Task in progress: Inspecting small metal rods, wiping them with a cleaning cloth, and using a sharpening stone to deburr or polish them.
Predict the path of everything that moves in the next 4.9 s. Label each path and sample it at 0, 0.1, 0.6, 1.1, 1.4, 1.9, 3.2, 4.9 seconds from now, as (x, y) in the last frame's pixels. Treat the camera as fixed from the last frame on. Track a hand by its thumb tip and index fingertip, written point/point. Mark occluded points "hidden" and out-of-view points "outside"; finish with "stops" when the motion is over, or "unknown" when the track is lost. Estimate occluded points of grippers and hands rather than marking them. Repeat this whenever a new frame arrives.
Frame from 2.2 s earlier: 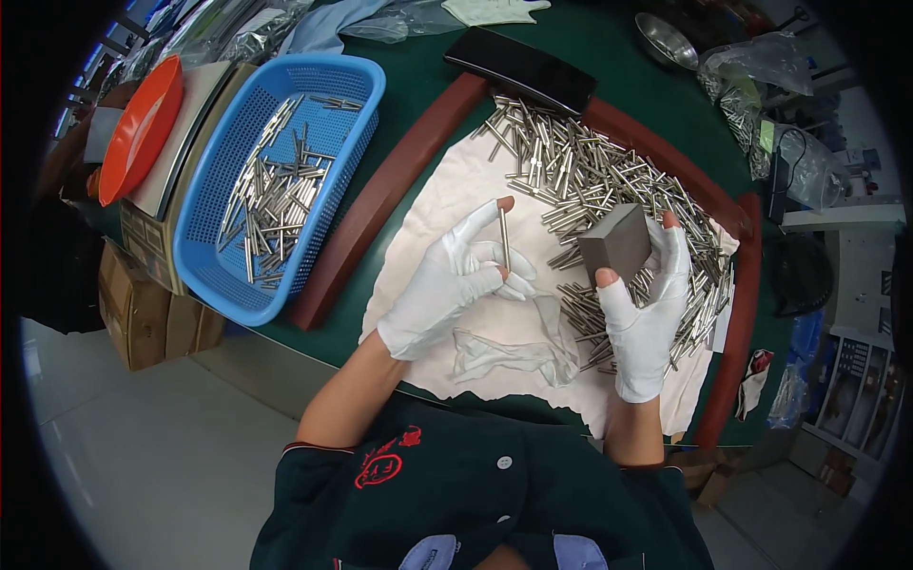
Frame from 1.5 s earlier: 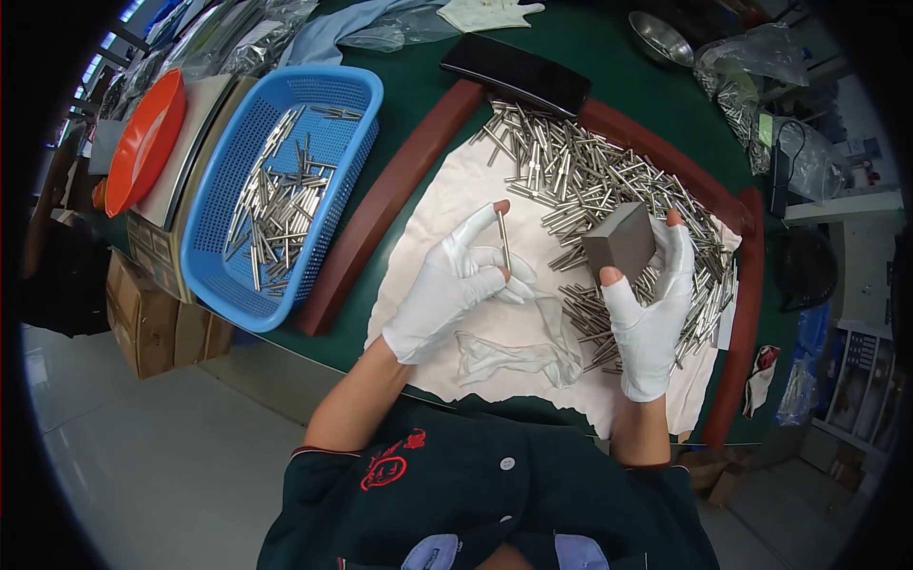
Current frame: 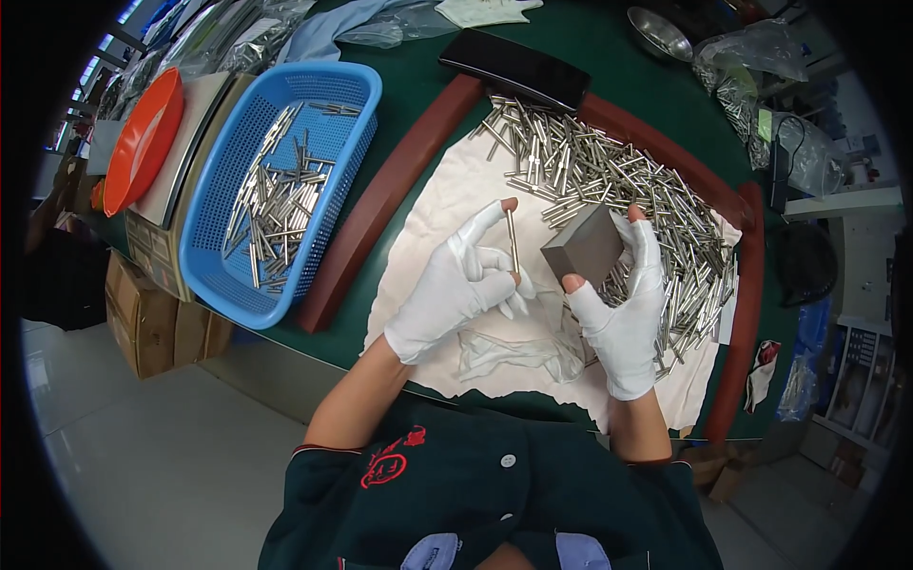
gray sharpening stone: (583, 248) (582, 249) (570, 257) (565, 250) (554, 262) (598, 244) (539, 274) (601, 242)
small metal rod: (514, 242) (515, 245) (524, 249) stops
right hand: (561, 277)/(630, 207) (556, 279)/(627, 208) (544, 288)/(614, 212) (538, 291)/(583, 222) (535, 300)/(573, 229) (573, 269)/(623, 217) (522, 311)/(566, 236) (573, 265)/(624, 212)

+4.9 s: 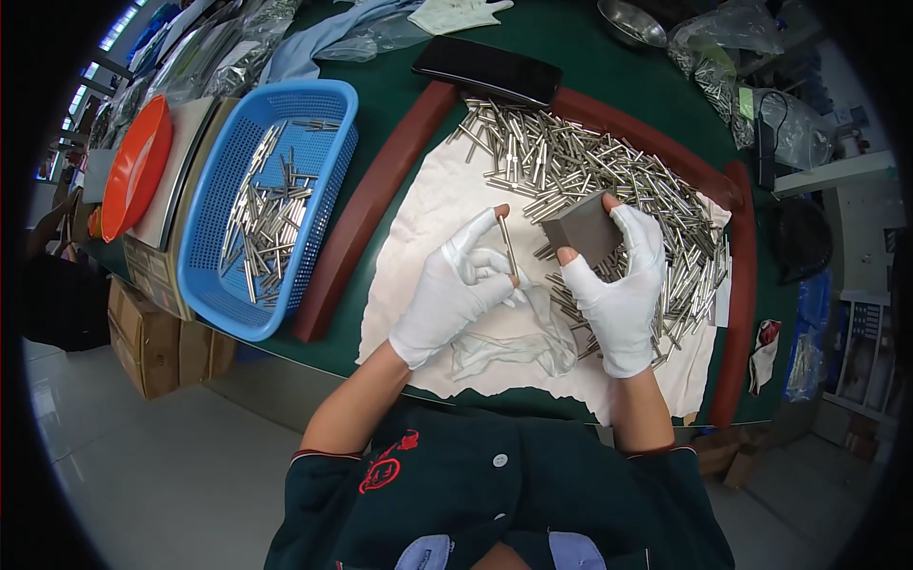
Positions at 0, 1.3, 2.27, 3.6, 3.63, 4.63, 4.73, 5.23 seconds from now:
gray sharpening stone: (583, 232) (715, 306) (702, 244) (637, 233) (628, 233) (539, 264) stops
small metal rod: hidden hidden hidden (496, 222) (493, 222) (518, 243) (521, 243) (519, 250)
left hand: (508, 284)/(500, 214) (689, 209)/(703, 205) (531, 201)/(537, 186) (493, 249)/(480, 190) (492, 250)/(479, 189) (495, 277)/(512, 210) (493, 275)/(515, 214) (498, 278)/(513, 227)
right hand: (557, 258)/(604, 201) (661, 372)/(736, 284) (678, 274)/(726, 223) (645, 246)/(647, 202) (635, 248)/(642, 202) (522, 307)/(554, 227) stops

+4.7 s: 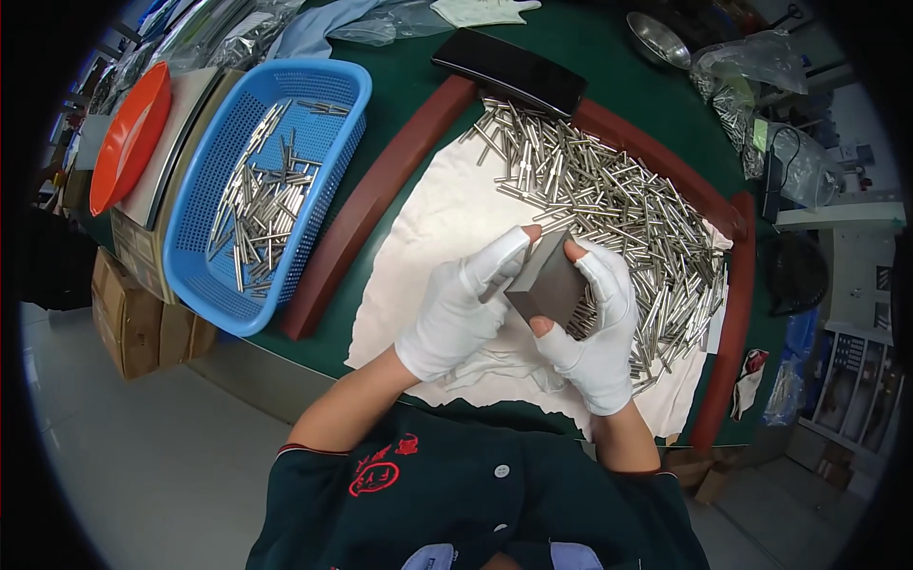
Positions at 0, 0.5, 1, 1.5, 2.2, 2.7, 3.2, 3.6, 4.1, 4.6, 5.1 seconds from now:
gray sharpening stone: (546, 282) (553, 280) (559, 278) (578, 266) (559, 280) (554, 289) (568, 277) (576, 271) (566, 278) (559, 283) (568, 275)
small metal rod: (528, 256) (527, 265) (526, 269) (521, 270) (532, 265) (529, 268) (530, 279) (527, 263) (527, 269) (531, 266) (533, 263)
left hand: (495, 285)/(527, 228) (501, 290)/(524, 242) (503, 299)/(522, 248) (512, 297)/(514, 231) (507, 290)/(532, 234) (508, 293)/(532, 242) (515, 300)/(532, 241) (516, 300)/(521, 227) (512, 295)/(532, 231) (513, 298)/(537, 232) (515, 298)/(524, 227)
right hand: (522, 324)/(564, 249) (524, 323)/(570, 248) (528, 320)/(576, 245) (551, 294)/(592, 237) (540, 319)/(561, 251) (541, 318)/(568, 250) (548, 311)/(576, 250) (561, 295)/(584, 242) (549, 303)/(573, 248) (546, 306)/(568, 249) (554, 299)/(576, 247)

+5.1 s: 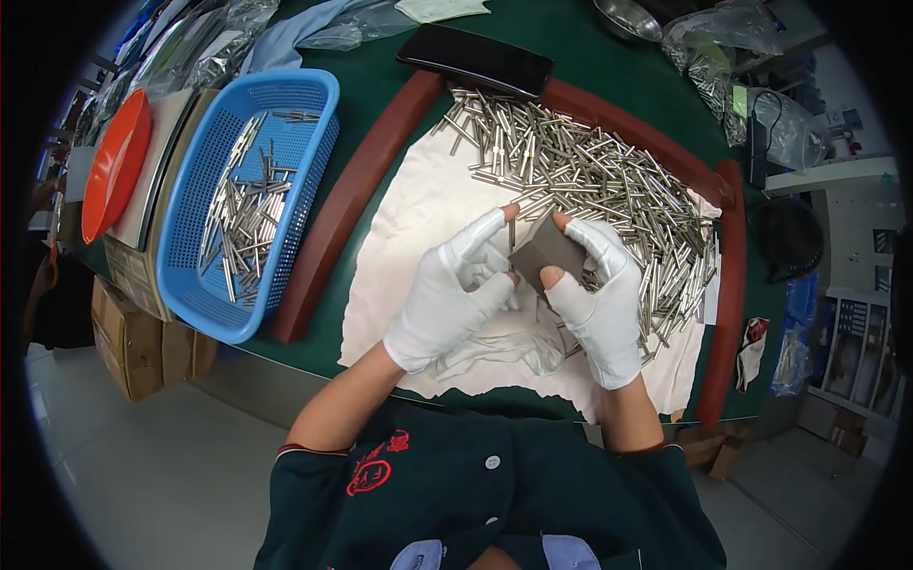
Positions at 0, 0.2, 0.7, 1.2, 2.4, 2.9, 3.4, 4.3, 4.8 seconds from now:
gray sharpening stone: (548, 254) (559, 244) (546, 253) (547, 256) (541, 251) (555, 250) (576, 242) (550, 326) (540, 325)
small metal rod: (512, 245) (509, 245) (512, 247) (509, 251) (506, 242) (509, 251) (506, 244) (506, 245) (479, 253)
left hand: (498, 282)/(500, 210) (501, 286)/(501, 211) (497, 284)/(508, 212) (494, 284)/(510, 215) (502, 279)/(497, 208) (502, 285)/(501, 211) (498, 284)/(499, 208) (473, 253)/(485, 234) (459, 222)/(461, 224)
right hand: (536, 278)/(554, 225) (548, 260)/(567, 218) (529, 281)/(546, 227) (530, 283)/(551, 226) (522, 278)/(550, 226) (536, 274)/(564, 222) (566, 257)/(582, 208) (556, 355)/(529, 236) (560, 347)/(523, 242)

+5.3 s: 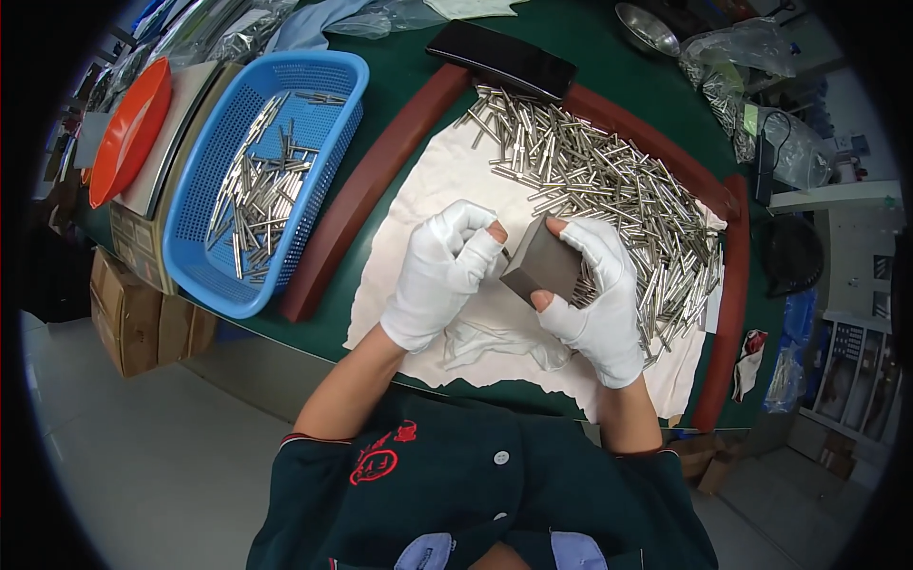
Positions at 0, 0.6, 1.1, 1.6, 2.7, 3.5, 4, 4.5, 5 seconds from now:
gray sharpening stone: (542, 262) (542, 263) (559, 289) (542, 314) (581, 274) (552, 251) (553, 252) (550, 259) (581, 243)
small metal rod: (505, 254) (509, 262) (498, 254) (497, 245) (480, 212) (515, 231) (527, 238) (527, 239) (516, 230)
left hand: (496, 229)/(492, 235) (506, 240)/(502, 246) (487, 215)/(492, 227) (478, 204)/(481, 210) (494, 236)/(479, 181) (502, 265)/(515, 198) (505, 265)/(528, 204) (513, 273)/(533, 214) (515, 268)/(523, 201)
right hand: (530, 301)/(548, 229) (532, 295)/(549, 230) (593, 293)/(542, 243) (575, 320)/(513, 266) (621, 284)/(569, 223) (538, 290)/(569, 212) (534, 287)/(561, 218) (540, 285)/(565, 221) (567, 260)/(588, 218)

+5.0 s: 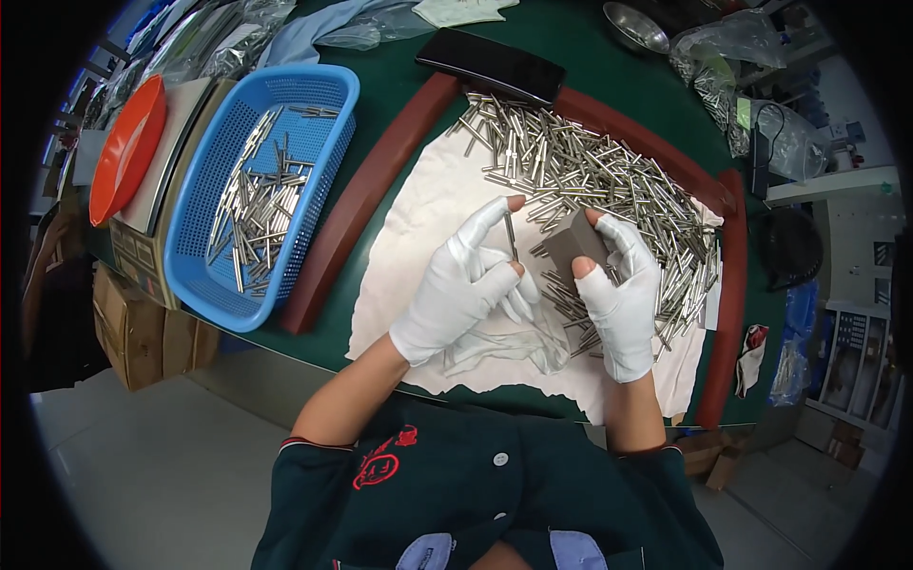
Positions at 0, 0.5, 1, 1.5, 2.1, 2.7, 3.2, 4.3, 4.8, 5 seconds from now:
gray sharpening stone: (576, 247) (549, 264) (552, 264) (558, 258) (581, 249) (554, 259) (557, 258) (564, 248) (549, 270) (547, 268)
small metal rod: (511, 237) (523, 248) (524, 248) (524, 252) (516, 243) (524, 250) (521, 250) (513, 238) (508, 232) (503, 230)
left hand: (511, 274)/(516, 207) (508, 281)/(527, 221) (508, 276)/(523, 208) (510, 280)/(528, 214) (510, 277)/(519, 207) (510, 279)/(523, 215) (510, 285)/(528, 223) (511, 270)/(515, 210) (504, 264)/(505, 200) (504, 262)/(503, 200)
right hand: (562, 264)/(582, 221) (542, 285)/(553, 235) (539, 287)/(555, 236) (543, 283)/(563, 233) (567, 263)/(588, 222) (543, 275)/(560, 231) (543, 282)/(565, 232) (549, 262)/(576, 219) (524, 319)/(555, 223) (528, 323)/(556, 223)

